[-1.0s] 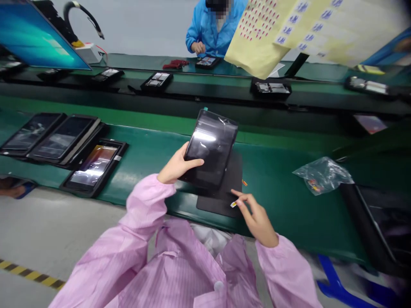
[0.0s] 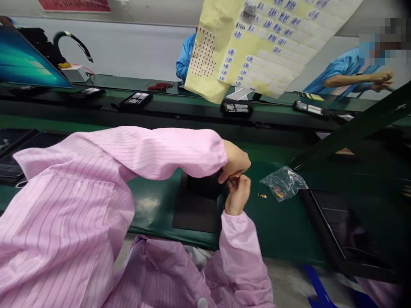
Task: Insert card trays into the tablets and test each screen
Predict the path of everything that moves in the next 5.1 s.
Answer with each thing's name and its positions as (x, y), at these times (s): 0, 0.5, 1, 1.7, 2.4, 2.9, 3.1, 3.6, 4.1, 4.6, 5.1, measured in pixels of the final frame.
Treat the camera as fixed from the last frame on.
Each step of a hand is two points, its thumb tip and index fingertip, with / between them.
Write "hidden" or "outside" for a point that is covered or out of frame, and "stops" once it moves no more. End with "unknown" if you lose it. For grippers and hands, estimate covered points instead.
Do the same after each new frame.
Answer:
black tablet: (207, 185) (204, 179) (192, 175) (191, 169) (192, 168) (199, 166) (206, 167) (207, 167) (202, 167) stops
small red and white card tray: (235, 192) (236, 170) (204, 161) (198, 157) (200, 153) (201, 150) (203, 145) stops
left hand: (241, 174)/(247, 164) (218, 167)/(216, 168) (197, 152)/(196, 156) (192, 151)/(193, 155) (191, 149)/(192, 153) (191, 140)/(194, 145) (192, 135)/(194, 141) (193, 133)/(196, 139) (204, 140)/(205, 139) (199, 138)/(199, 140) (199, 138)/(198, 140)
right hand: (245, 176)/(240, 178) (243, 171)/(241, 175) (212, 161)/(208, 161) (203, 155)/(203, 159) (202, 158)/(208, 168) (225, 156)/(226, 143) (222, 176)/(230, 163) (221, 179)/(230, 165) (209, 202)/(199, 195) (226, 182)/(231, 168) (219, 191)/(224, 177)

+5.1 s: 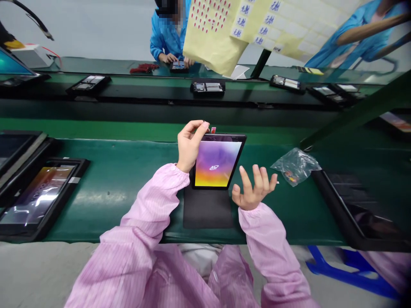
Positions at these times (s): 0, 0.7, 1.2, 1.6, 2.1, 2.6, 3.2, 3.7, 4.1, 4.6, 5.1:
right hand: (235, 186)/(240, 169) (241, 165)/(240, 148) (221, 179)/(223, 163) (203, 173)/(211, 153) (195, 185)/(206, 163) (201, 192)/(208, 171) (220, 194)/(229, 175) (220, 193)/(228, 174) (220, 193)/(228, 174) (218, 193)/(221, 175) (220, 197)/(211, 187)

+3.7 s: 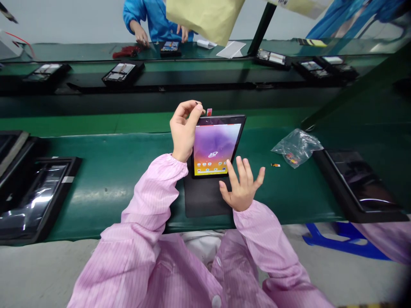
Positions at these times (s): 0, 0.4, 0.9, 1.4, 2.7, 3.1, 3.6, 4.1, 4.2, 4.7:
right hand: (221, 181)/(228, 161) (220, 180)/(228, 161) (218, 180)/(220, 162) (220, 184)/(211, 175) (200, 164)/(207, 139) (203, 173)/(203, 152) (203, 183)/(204, 163) (208, 181)/(214, 163) (213, 177)/(222, 158) (201, 162)/(209, 137)

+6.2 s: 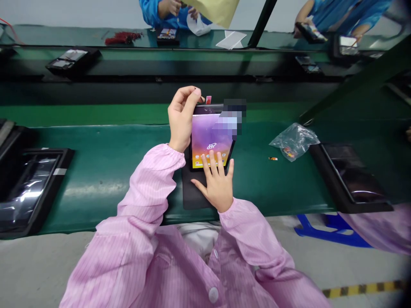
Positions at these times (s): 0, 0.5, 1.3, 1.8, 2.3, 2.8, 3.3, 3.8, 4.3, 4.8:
small red and white card tray: (208, 100) (208, 101) (208, 100) (208, 100) (210, 103) (211, 108) (211, 108) (210, 108) (213, 100) (213, 99)
left hand: (196, 89)/(196, 94) (198, 87)/(197, 93) (197, 88)/(197, 93) (197, 88)/(197, 94) (200, 92)/(198, 97) (203, 99)/(200, 102) (204, 98)/(201, 102) stops
right hand: (192, 180)/(202, 154) (209, 164)/(199, 146) (188, 174)/(203, 147) (197, 181)/(202, 158) (216, 106)/(213, 101) (209, 109)/(211, 113) (211, 108)/(213, 110) (210, 105)/(211, 109) (210, 108)/(211, 106) (204, 110)/(212, 111)

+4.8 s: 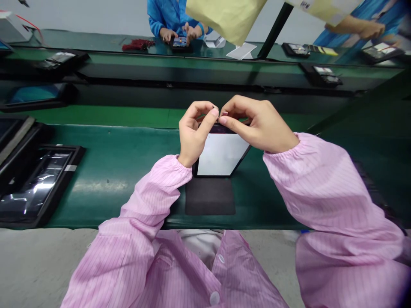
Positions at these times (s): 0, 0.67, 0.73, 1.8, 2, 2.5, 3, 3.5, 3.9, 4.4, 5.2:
black tablet: (220, 151) (214, 161) (213, 167) (207, 100) (268, 110) stops
small red and white card tray: (225, 113) hidden hidden hidden (205, 114) (176, 124) (175, 120) (138, 163) (120, 150) (122, 151) (204, 163)
flat black foam pad: (210, 193) (210, 193) (210, 193) (223, 127) (269, 125) stops
black tablet: (39, 183) (39, 183) (39, 183) (39, 183) (39, 183) (39, 183) (39, 183) (39, 183) (65, 183) (38, 192) (166, 176)
black rimmed tablet holder: (60, 190) (60, 190) (60, 190) (60, 190) (60, 190) (60, 190) (60, 190) (60, 190) (85, 187) (55, 198) (147, 214)
black tablet with foam pad: (36, 95) (36, 95) (36, 95) (36, 95) (36, 95) (60, 117) (83, 138) (104, 157) (44, 168) stops
left hand: (218, 109)/(215, 112) (189, 138)/(202, 140) (187, 142)/(199, 142) (203, 114)/(183, 101) (108, 81)/(104, 87) unknown
right hand: (216, 123)/(223, 123) (244, 148)/(243, 155) (242, 154)/(241, 162) (221, 89)/(220, 98) (203, 109)/(207, 112) (173, 122)/(179, 125) (172, 117)/(177, 121) (131, 157)/(140, 163) (109, 147)/(125, 150) (112, 150)/(125, 152) (203, 156)/(205, 161)

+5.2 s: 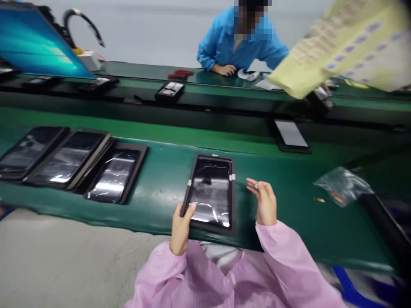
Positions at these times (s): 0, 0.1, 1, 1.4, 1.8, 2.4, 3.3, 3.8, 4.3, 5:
small red and white card tray: (256, 186) (265, 197) (282, 209) (292, 212) hidden hidden (309, 191) (317, 178) (303, 159) (285, 162)
black tablet: (211, 192) (231, 200) (244, 206) (253, 190) (255, 163) (286, 199) (260, 174) (266, 177) (269, 182) (270, 183)
black rimmed tablet holder: (209, 228) (232, 237) (248, 209) stops
left hand: (194, 204)/(193, 207) (216, 213)/(211, 217) (259, 188)/(243, 172) (272, 183)/(255, 165) (264, 153)/(242, 146) (273, 208)/(261, 182) (273, 153)/(257, 147) (281, 155)/(274, 149) (281, 160)/(281, 160) (276, 161)/(277, 160)
right hand: (257, 180)/(255, 184) (269, 193)/(266, 197) (284, 208)/(278, 209) (292, 213)/(290, 212) (320, 205)/(308, 207) (381, 179)/(345, 175) (309, 187)/(300, 186) (330, 179)/(322, 178) (306, 162)/(306, 155) (291, 159)/(285, 164)

